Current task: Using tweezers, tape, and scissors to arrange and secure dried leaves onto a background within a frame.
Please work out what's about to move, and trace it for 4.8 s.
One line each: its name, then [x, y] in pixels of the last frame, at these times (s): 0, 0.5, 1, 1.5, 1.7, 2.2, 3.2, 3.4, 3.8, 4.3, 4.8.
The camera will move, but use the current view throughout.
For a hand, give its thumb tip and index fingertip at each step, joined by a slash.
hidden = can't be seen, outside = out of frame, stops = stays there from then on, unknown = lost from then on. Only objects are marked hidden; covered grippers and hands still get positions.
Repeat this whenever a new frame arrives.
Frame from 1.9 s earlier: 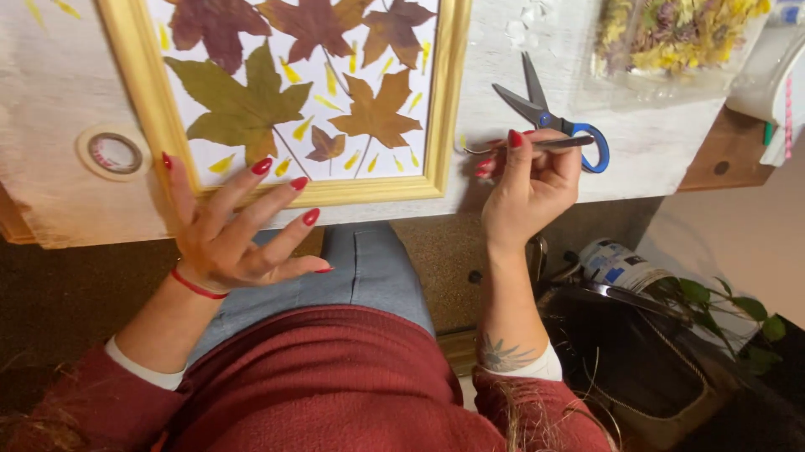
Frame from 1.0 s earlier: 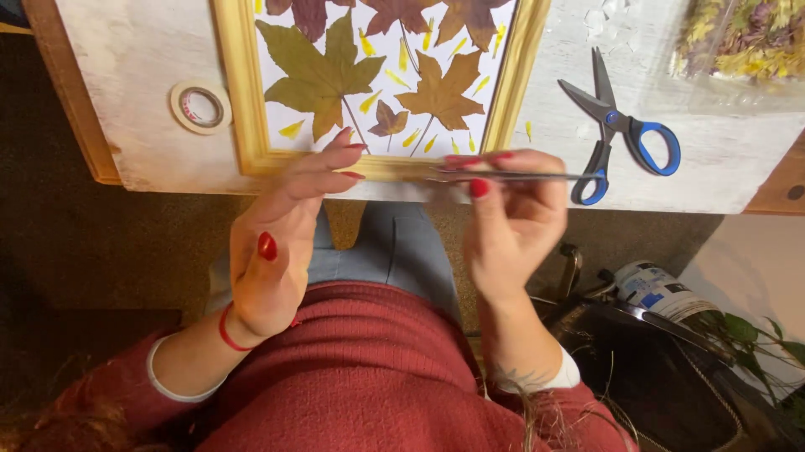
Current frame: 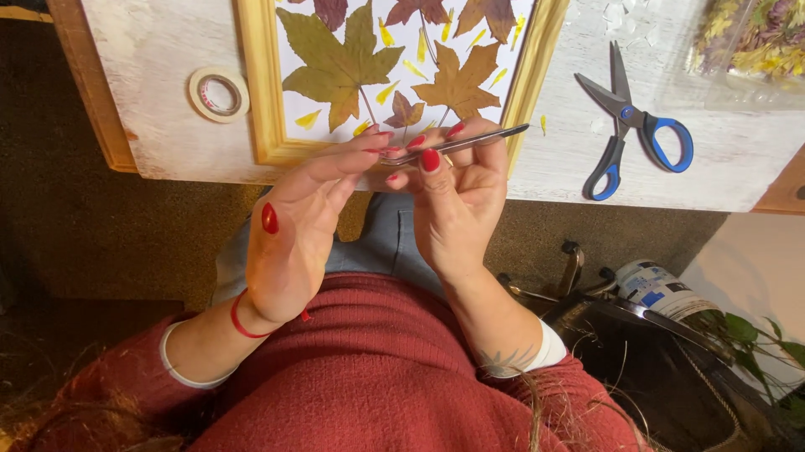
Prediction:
metal tweezers: [455, 146] [465, 154] [495, 98] [390, 76] [391, 75] [478, 66] [367, 80] [366, 78] [365, 80] [367, 85] [377, 103]
left hand: [266, 208]/[369, 169] [288, 209]/[370, 166] [350, 193]/[346, 158] [377, 192]/[374, 165] [380, 191]/[377, 162] [387, 191]/[380, 160] [392, 203]/[379, 151] [392, 206]/[379, 149] [401, 206]/[381, 147] stops
right hand: [429, 156]/[452, 135] [438, 158]/[459, 152] [473, 116]/[511, 93] [403, 106]/[408, 76] [402, 105]/[409, 78] [462, 87]/[485, 61] [389, 106]/[384, 83] [385, 105]/[380, 82] [384, 106]/[378, 82] [383, 109]/[378, 83] [390, 119]/[392, 95]

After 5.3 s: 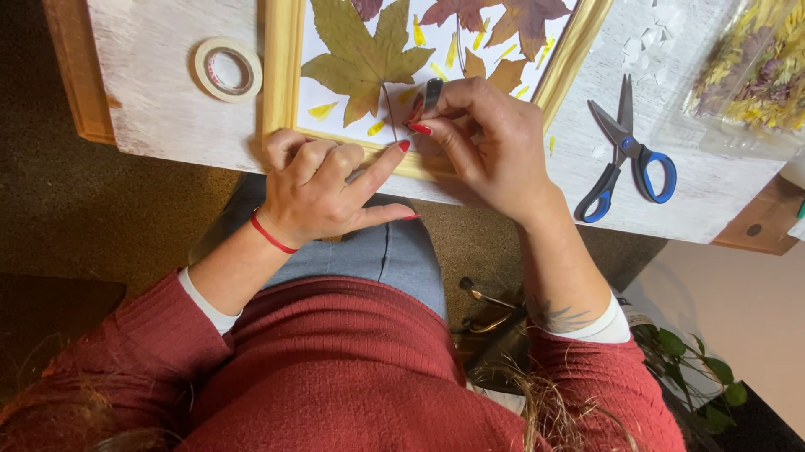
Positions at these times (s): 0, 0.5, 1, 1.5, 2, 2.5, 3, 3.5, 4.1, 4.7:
metal tweezers: [428, 103] [489, 108] [612, 176] [594, 176] [606, 167] [581, 153] [518, 85] [503, 105] [506, 112] [508, 112]
small yellow petal: [551, 146] [551, 146] [551, 146] [551, 146] [529, 143] [498, 131] [433, 74] [422, 68] [426, 72] [430, 72]
left hand: [405, 211]/[396, 145] [403, 210]/[402, 148] [394, 204]/[390, 168] [392, 202]/[387, 164] [384, 179]/[387, 165] [380, 178]/[383, 168] [395, 120]/[400, 105] [411, 96]/[419, 72] [412, 90]/[421, 67] [419, 87]/[426, 66]
right hand: [426, 119]/[436, 104] [476, 130]/[497, 123] [588, 172]/[606, 178] [576, 170]/[591, 168] [583, 160]/[618, 160] [564, 143]/[596, 139] [489, 87]/[510, 74] [476, 98]/[502, 95] [477, 106]/[511, 105] [483, 105]/[515, 105]

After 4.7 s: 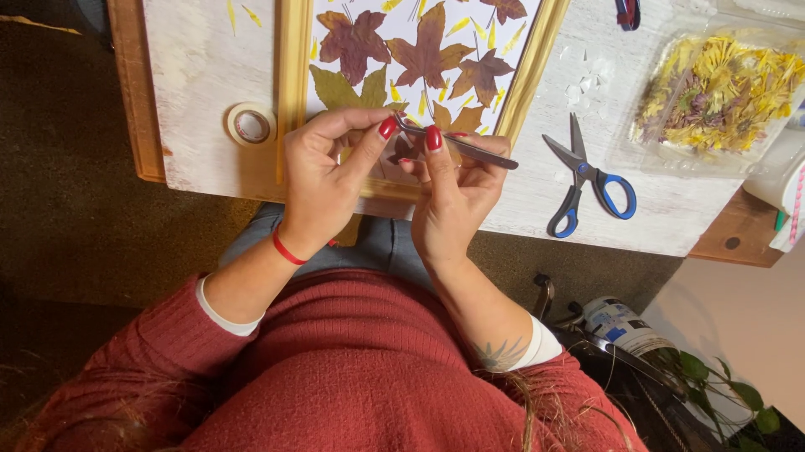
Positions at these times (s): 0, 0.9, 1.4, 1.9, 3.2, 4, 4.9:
metal tweezers: [460, 144] [489, 115] [474, 121] [462, 116] [422, 134] [429, 137] [423, 161]
small yellow petal: [396, 117] [395, 135] [408, 133] [405, 145] [385, 157] hidden hidden
left hand: [385, 130]/[390, 113] [377, 154]/[382, 148] [387, 155]/[406, 148] [363, 174]/[379, 162] [378, 197]/[375, 170] [384, 205]/[377, 167] [379, 212]/[373, 163]
right hand: [439, 141]/[466, 138] [457, 132]/[468, 118] [462, 129]/[469, 110] [457, 122]/[467, 110] [419, 146]/[429, 138] [425, 149]/[438, 143] [420, 160]/[427, 158]

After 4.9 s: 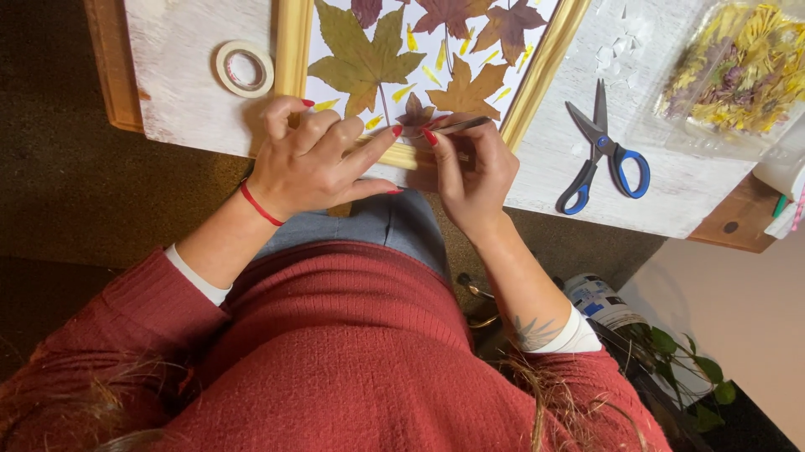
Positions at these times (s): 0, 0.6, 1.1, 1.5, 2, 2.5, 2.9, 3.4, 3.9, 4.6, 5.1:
metal tweezers: [449, 128] [466, 129] outside outside [599, 148] [583, 147] [554, 132] [538, 136] stops
roll of white tape: [244, 69] [244, 69] [244, 69] [244, 69] [221, 71] [232, 54] [268, 82] [382, 232] [399, 245] [395, 244] [393, 237]
left hand: [387, 185]/[383, 130] [397, 204]/[383, 142] [263, 201]/[235, 155] [13, 287]/outside [219, 116]/[210, 88] [237, 91]/[227, 26] [244, 121]/[261, 38] [370, 296]/[406, 226] [388, 299]/[432, 267] [392, 298]/[420, 263] [393, 294]/[410, 241]
right hand: [437, 130]/[446, 128] [447, 135]/[456, 131] outside outside [607, 163]/[573, 153] [580, 154]/[546, 149] [534, 142]/[555, 134] [529, 198]/[543, 191] [432, 283]/[453, 272] [436, 255]/[456, 261] [430, 260]/[445, 260]

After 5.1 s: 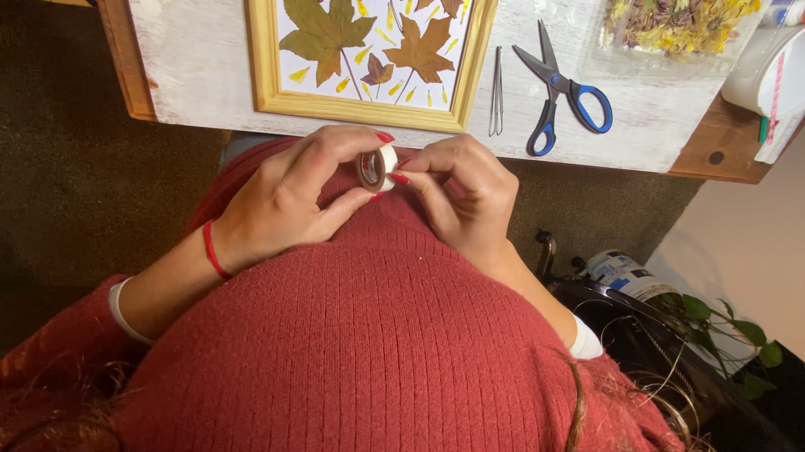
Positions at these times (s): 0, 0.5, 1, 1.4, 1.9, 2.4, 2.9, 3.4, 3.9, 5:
roll of white tape: [376, 168] [369, 170] [366, 170] [367, 169] [369, 168] [372, 169] [375, 168] [374, 164] [378, 162] [385, 149]
left hand: [377, 199]/[376, 138] [370, 202]/[368, 145] [366, 198]/[363, 144] [367, 197]/[362, 152] [367, 196]/[365, 150] [370, 194]/[376, 157] [375, 195]/[370, 154] [376, 191]/[372, 141] [377, 189]/[384, 151] [375, 179]/[384, 145]
right hand: [402, 170]/[412, 164] [388, 183]/[400, 170] [381, 185]/[395, 172] [381, 185]/[400, 162] [385, 184]/[409, 169] [388, 185]/[414, 173] [399, 168]/[416, 165] [414, 158]/[424, 150] [400, 162]/[416, 159] [558, 123]/[598, 83]

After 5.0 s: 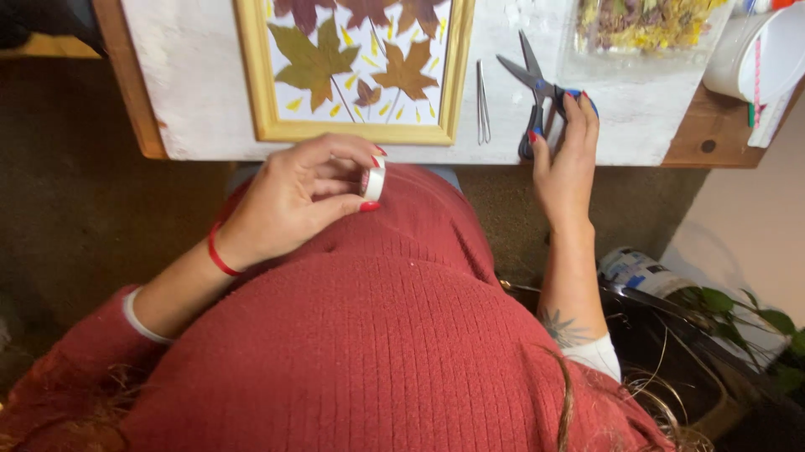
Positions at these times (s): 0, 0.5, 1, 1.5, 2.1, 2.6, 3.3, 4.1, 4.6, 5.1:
blue and black scissors: [541, 88] [539, 95] [594, 98] [476, 191] [459, 185] [451, 183] [438, 181] [439, 182] [532, 100] [537, 91]
roll of white tape: [372, 178] [369, 172] [369, 172] [366, 182] [362, 184] [362, 185] [359, 189] [361, 182] [334, 163] [218, 102]
left hand: [366, 205]/[371, 175] [363, 197]/[368, 162] [362, 194]/[368, 160] [360, 201]/[369, 169] [356, 204]/[363, 172] [358, 204]/[364, 173] [356, 204]/[372, 172] [357, 203]/[370, 159] [320, 178]/[327, 98] [235, 117]/[203, 74]
right hand: [542, 136]/[575, 97] [540, 159]/[572, 94] [578, 170]/[614, 110] [501, 246]/[491, 166] [488, 235]/[471, 172] [478, 236]/[461, 171] [468, 233]/[453, 167] [460, 236]/[450, 169] [489, 178]/[518, 126] [519, 150]/[556, 102]

